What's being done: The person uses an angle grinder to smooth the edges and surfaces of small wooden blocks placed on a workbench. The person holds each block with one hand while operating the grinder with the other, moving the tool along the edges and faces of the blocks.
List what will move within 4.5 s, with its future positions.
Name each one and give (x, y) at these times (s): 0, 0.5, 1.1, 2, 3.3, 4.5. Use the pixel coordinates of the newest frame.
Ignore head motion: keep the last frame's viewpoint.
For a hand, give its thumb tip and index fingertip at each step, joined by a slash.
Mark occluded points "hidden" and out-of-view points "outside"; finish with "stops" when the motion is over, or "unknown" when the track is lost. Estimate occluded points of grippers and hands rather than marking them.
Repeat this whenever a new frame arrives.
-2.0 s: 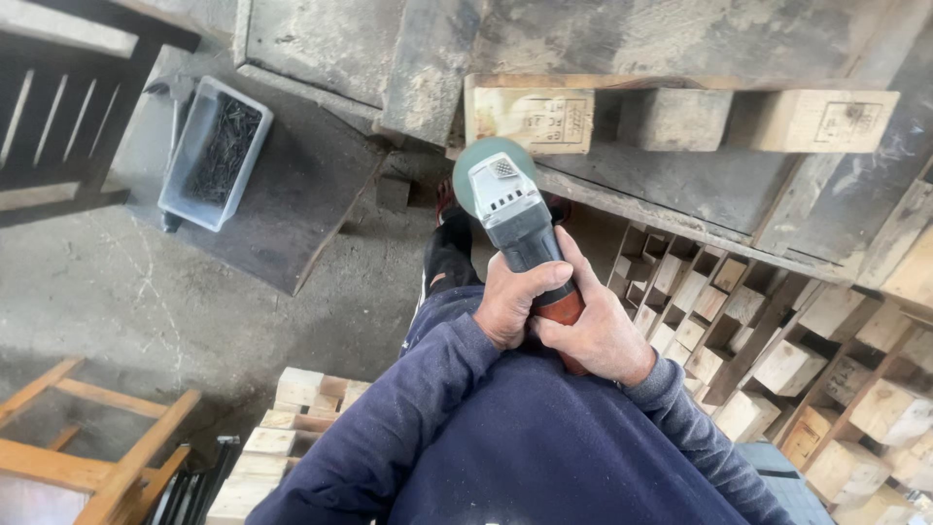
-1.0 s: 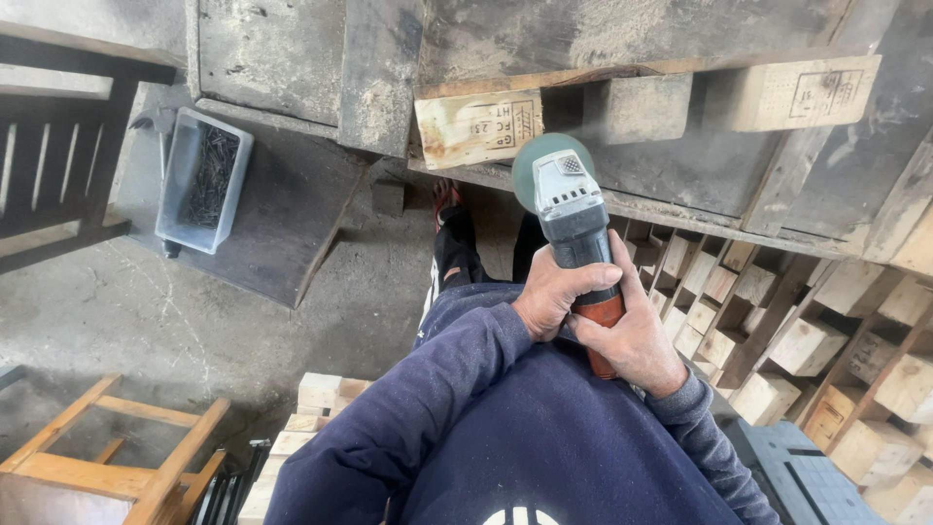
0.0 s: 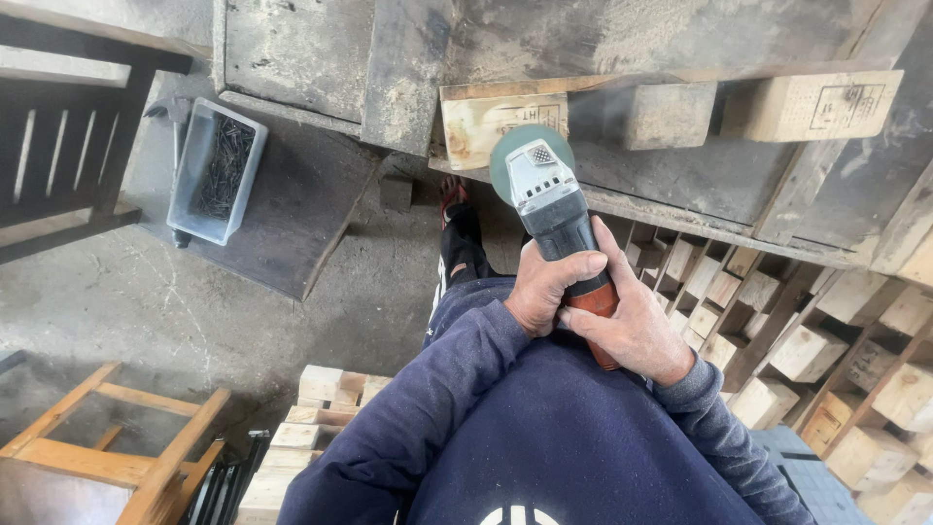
angle grinder with black and orange body and green disc: (558, 227) (580, 227) (554, 212) (563, 217) (493, 190) (578, 196)
left hand: (597, 257)/(596, 237) (618, 258)/(616, 235) (590, 243)/(589, 221) (602, 248)/(601, 225) (531, 214)/(539, 194) (615, 227)/(613, 204)
right hand: (568, 315)/(603, 220) (588, 315)/(624, 222) (560, 305)/(597, 204) (570, 307)/(610, 210) (515, 284)/(537, 176) (579, 287)/(623, 191)

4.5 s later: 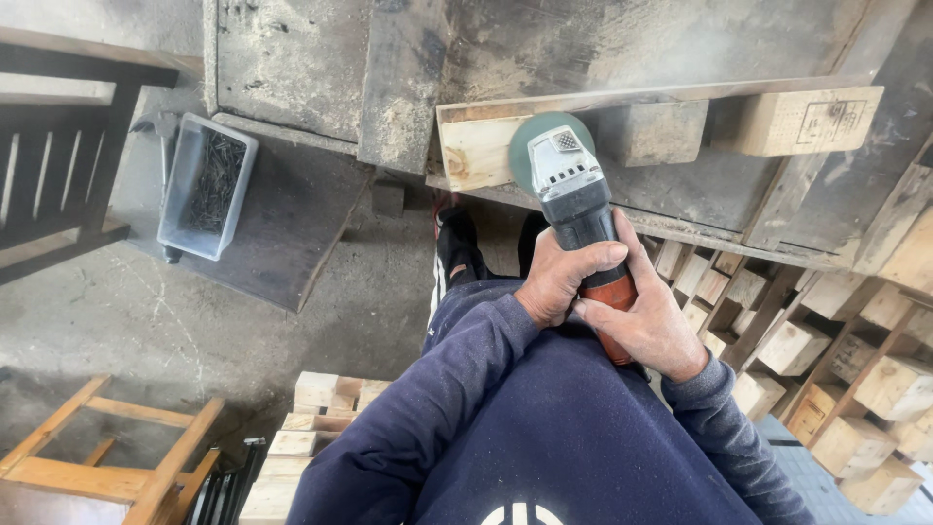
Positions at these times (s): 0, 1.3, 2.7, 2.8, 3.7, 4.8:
angle grinder with black and orange body and green disc: (580, 217) (603, 201) (628, 231) (615, 228) (601, 224) (591, 240)
left hand: (617, 249)/(614, 224) (644, 233)/(636, 215) (667, 272)/(656, 243) (649, 263)/(642, 240) (639, 255)/(638, 238) (631, 262)/(628, 239)
right hand: (583, 307)/(623, 211) (611, 294)/(647, 198) (617, 322)/(670, 228) (612, 321)/(659, 229) (603, 316)/(646, 219) (594, 321)/(631, 224)

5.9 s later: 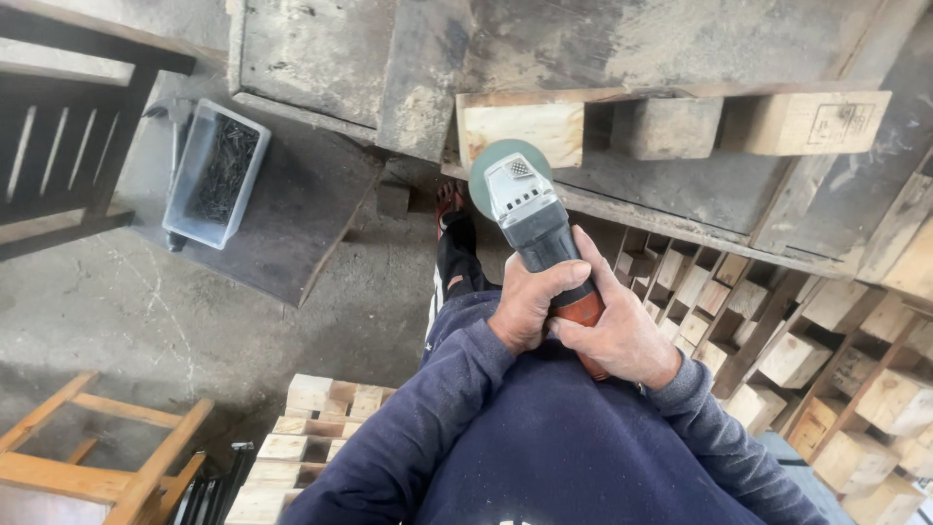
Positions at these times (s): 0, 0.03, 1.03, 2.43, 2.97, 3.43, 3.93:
angle grinder with black and orange body and green disc: (541, 241) (548, 241) (535, 248) (688, 227) (739, 203) (762, 153) (808, 156)
left hand: (580, 265)/(578, 243) (584, 266)/(581, 243) (575, 277)/(575, 252) (718, 256)/(708, 239) (784, 220)/(764, 204) (807, 167)/(783, 157) (849, 178)/(822, 169)
right hand: (561, 326)/(585, 226) (564, 326)/(589, 226) (553, 336)/(572, 234) (668, 299)/(722, 226) (757, 281)/(777, 188) (787, 238)/(802, 139) (818, 237)/(850, 148)

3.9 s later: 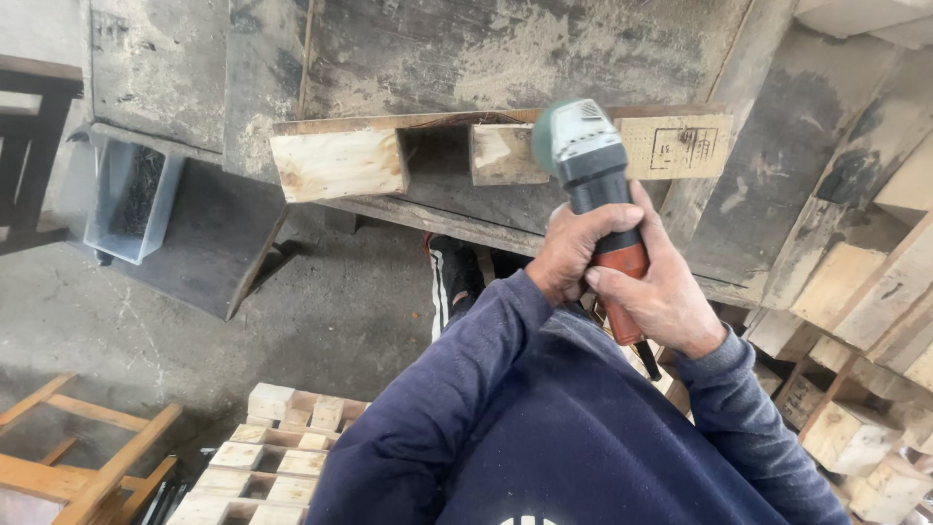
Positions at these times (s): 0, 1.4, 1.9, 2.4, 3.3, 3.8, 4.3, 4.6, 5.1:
angle grinder with black and orange body and green disc: (596, 190) (580, 214) (586, 237) (542, 257) (577, 252) (564, 251) (594, 256) (595, 252) (531, 237)
left hand: (629, 213)/(628, 202) (619, 242)/(615, 227) (619, 261)/(615, 240) (574, 282)/(577, 259) (613, 276)/(606, 251) (599, 273)/(593, 246) (630, 285)/(623, 256) (631, 285)/(626, 258) (571, 257)/(568, 235)
right hand: (593, 274)/(638, 182) (598, 303)/(625, 212) (585, 319)/(625, 231) (539, 333)/(578, 246) (591, 330)/(612, 239) (583, 326)/(600, 234) (604, 332)/(628, 245) (601, 335)/(632, 244) (550, 320)/(568, 219)

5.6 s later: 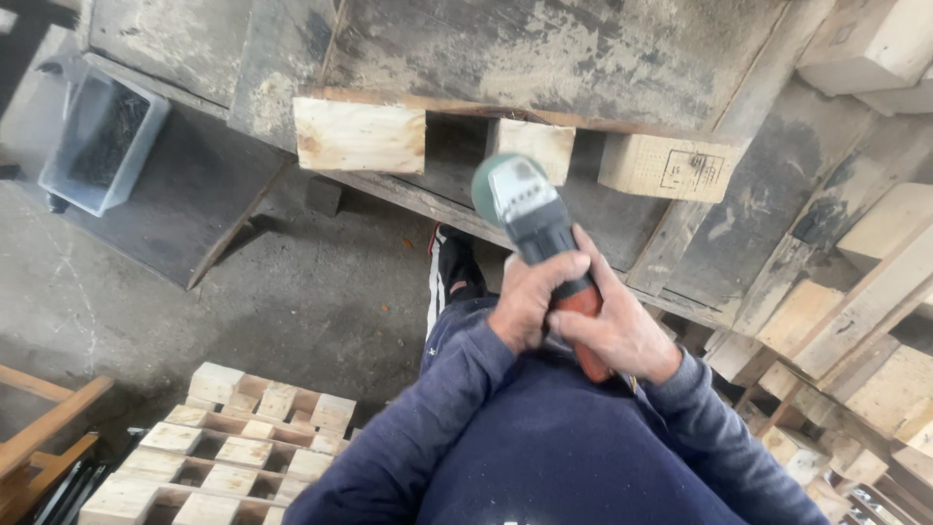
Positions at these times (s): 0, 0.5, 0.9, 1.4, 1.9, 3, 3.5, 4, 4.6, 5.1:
angle grinder with black and orange body and green disc: (541, 238) (574, 214) (605, 238) (598, 244) (537, 253) (734, 280) (696, 266) (740, 273) (752, 268) (703, 245)
left hand: (575, 254)/(574, 235) (608, 245)/(605, 235) (637, 262)/(631, 243) (631, 269)/(625, 248) (570, 279)/(568, 262) (765, 313)/(754, 296) (734, 295)/(718, 271) (772, 303)/(757, 283) (782, 306)/(766, 289) (736, 281)/(724, 264)
right hand: (553, 317)/(579, 220) (578, 303)/(612, 217) (601, 316)/(640, 230) (597, 323)/(633, 234) (555, 337)/(575, 247) (713, 345)/(764, 277) (694, 340)/(728, 261) (732, 344)/(767, 272) (735, 339)/(778, 277) (694, 323)/(746, 251)

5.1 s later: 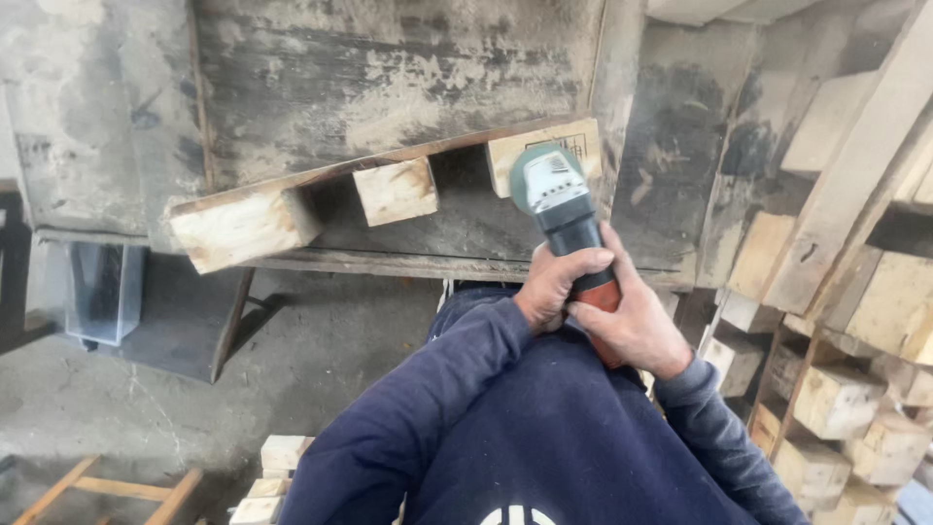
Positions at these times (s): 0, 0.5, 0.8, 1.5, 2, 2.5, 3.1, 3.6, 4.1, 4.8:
angle grinder with black and orange body and green disc: (569, 230) (598, 224) (571, 229) (545, 223) (550, 210) (578, 207) (627, 203) (581, 217) (572, 237) (641, 229)
left hand: (604, 258)/(602, 240) (626, 252)/(627, 236) (607, 254)/(606, 239) (583, 244)/(586, 230) (583, 229)/(582, 215) (614, 229)/(612, 216) (660, 227)/(655, 216) (615, 242)/(613, 228) (608, 259)/(603, 245) (675, 255)/(666, 241)
right hand: (577, 310)/(613, 223) (593, 302)/(639, 218) (579, 308)/(609, 220) (567, 304)/(587, 209) (562, 288)/(586, 195) (585, 283)/(620, 199) (621, 279)/(665, 200) (592, 299)/(622, 213) (589, 315)/(610, 225) (638, 303)/(678, 225)

